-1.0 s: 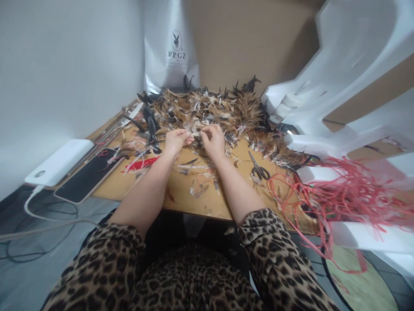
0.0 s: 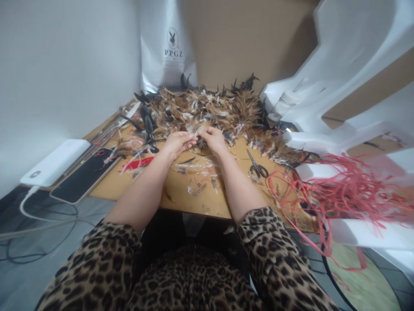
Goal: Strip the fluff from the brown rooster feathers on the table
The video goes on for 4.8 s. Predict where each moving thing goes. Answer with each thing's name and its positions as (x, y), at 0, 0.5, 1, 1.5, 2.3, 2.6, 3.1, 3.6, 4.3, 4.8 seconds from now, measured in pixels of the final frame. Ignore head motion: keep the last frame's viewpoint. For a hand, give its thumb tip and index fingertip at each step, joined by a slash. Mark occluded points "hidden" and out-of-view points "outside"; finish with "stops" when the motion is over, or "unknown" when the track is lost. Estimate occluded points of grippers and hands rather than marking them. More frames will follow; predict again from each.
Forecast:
bunch of brown rooster feathers: (193, 129) (193, 127) (185, 121) (189, 123) (190, 124) (189, 125) (191, 126) (189, 126) (193, 126) (200, 132)
right hand: (198, 132)/(200, 135) (202, 131)/(201, 132) (207, 140)/(206, 139) (207, 131)/(209, 134) (206, 131)/(207, 131) (214, 131)/(213, 124) (203, 130)/(202, 134) (204, 149)/(199, 148) (211, 133)/(214, 134) (207, 134)/(210, 135)

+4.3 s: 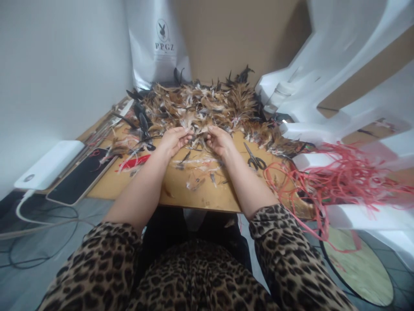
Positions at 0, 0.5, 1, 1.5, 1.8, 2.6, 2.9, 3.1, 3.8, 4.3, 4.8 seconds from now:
bunch of brown rooster feathers: (188, 122) (196, 128) (197, 126) (193, 124) (185, 119) (191, 124) (191, 118) (194, 123) (195, 123) (189, 119) (179, 117)
left hand: (190, 131)/(188, 131) (197, 136)/(195, 137) (197, 135)/(195, 136) (193, 131)/(191, 133) (187, 127)/(185, 129) (192, 134)/(192, 134) (192, 128)/(190, 130) (196, 131)/(194, 133) (196, 133)/(195, 134) (191, 128)/(189, 131) (184, 123)/(182, 127)
right hand: (207, 127)/(210, 128) (203, 128)/(206, 129) (198, 131)/(201, 133) (201, 132)/(201, 132) (201, 140)/(197, 137) (203, 131)/(201, 130) (201, 127)/(201, 132) (199, 128)/(200, 132) (199, 130)/(203, 134) (201, 130)/(201, 131) (193, 142)/(191, 138)

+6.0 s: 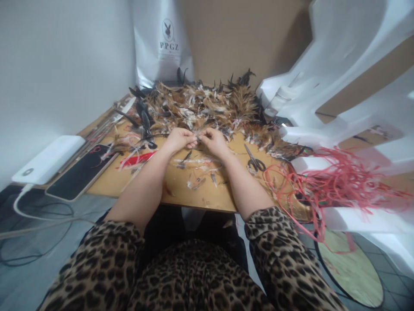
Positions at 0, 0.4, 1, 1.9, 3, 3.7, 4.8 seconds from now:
bunch of brown rooster feathers: (197, 130) (184, 115) (190, 123) (185, 116) (199, 127) (201, 128) (201, 130)
left hand: (199, 139)/(197, 141) (187, 124)/(186, 129) (193, 130)/(190, 133) (187, 125)/(188, 122) (201, 137)/(199, 139) (202, 139)/(200, 142) (202, 141)/(201, 144)
right hand: (200, 137)/(201, 139) (196, 139)/(194, 137) (201, 135)/(200, 135) (197, 130)/(197, 131) (201, 132)/(202, 136) stops

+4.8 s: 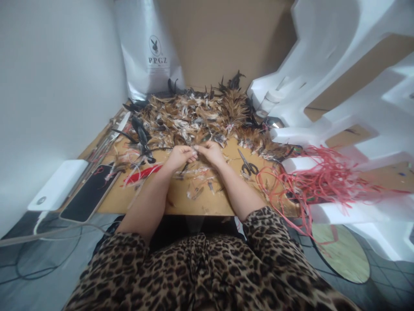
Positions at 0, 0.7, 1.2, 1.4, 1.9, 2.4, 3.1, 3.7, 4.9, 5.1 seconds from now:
bunch of brown rooster feathers: (195, 143) (188, 139) (189, 139) (188, 137) (185, 135) (189, 137) (187, 134) (193, 137) (194, 140) (195, 140)
left hand: (197, 153)/(197, 155) (190, 145)/(190, 146) (192, 145)/(191, 146) (190, 143)/(190, 144) (188, 142)/(188, 144) (191, 145)/(192, 146) (190, 143)/(190, 143) (194, 146)/(194, 146) (195, 149)/(195, 150) (197, 150)/(196, 151)

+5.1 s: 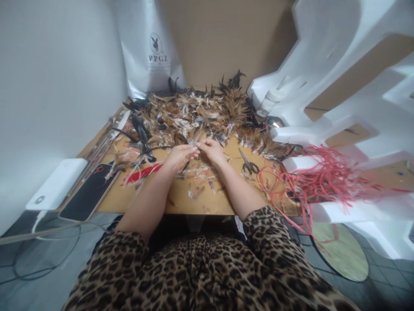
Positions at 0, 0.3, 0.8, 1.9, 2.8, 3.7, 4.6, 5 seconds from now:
bunch of brown rooster feathers: (196, 139) (193, 136) (186, 136) (189, 135) stops
left hand: (198, 149)/(197, 150) (194, 146)/(193, 148) (189, 142)/(189, 144) (191, 144)/(191, 144) (194, 146)/(193, 148) (195, 147)/(195, 147) (191, 144)/(190, 146) (193, 147)/(193, 148)
right hand: (197, 144)/(199, 146) (202, 140)/(203, 142) (198, 151)/(193, 148) (209, 137)/(211, 138) (198, 150)/(197, 150) (197, 144)/(198, 144) (197, 157)/(204, 160) (200, 146)/(204, 149)

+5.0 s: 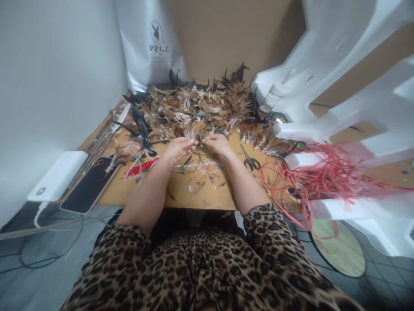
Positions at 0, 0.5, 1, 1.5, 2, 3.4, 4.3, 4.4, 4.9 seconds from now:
bunch of brown rooster feathers: (192, 132) (182, 126) (183, 126) (184, 126) (185, 128) (190, 128) (196, 133) (195, 133) (181, 124)
left hand: (195, 141)/(195, 142) (186, 133)/(185, 135) (186, 133)/(185, 135) (187, 134)/(187, 136) (189, 135)/(188, 137) (193, 136)/(191, 137) (197, 141)/(196, 143) (197, 142)/(196, 143) (185, 132)/(184, 135)
right hand: (202, 140)/(206, 144) (196, 150)/(198, 152) (202, 145)/(202, 146) (198, 147)/(196, 143) (208, 133)/(209, 135) (200, 140)/(198, 144) (201, 134)/(203, 138) (201, 135)/(203, 138) (196, 149)/(196, 148)

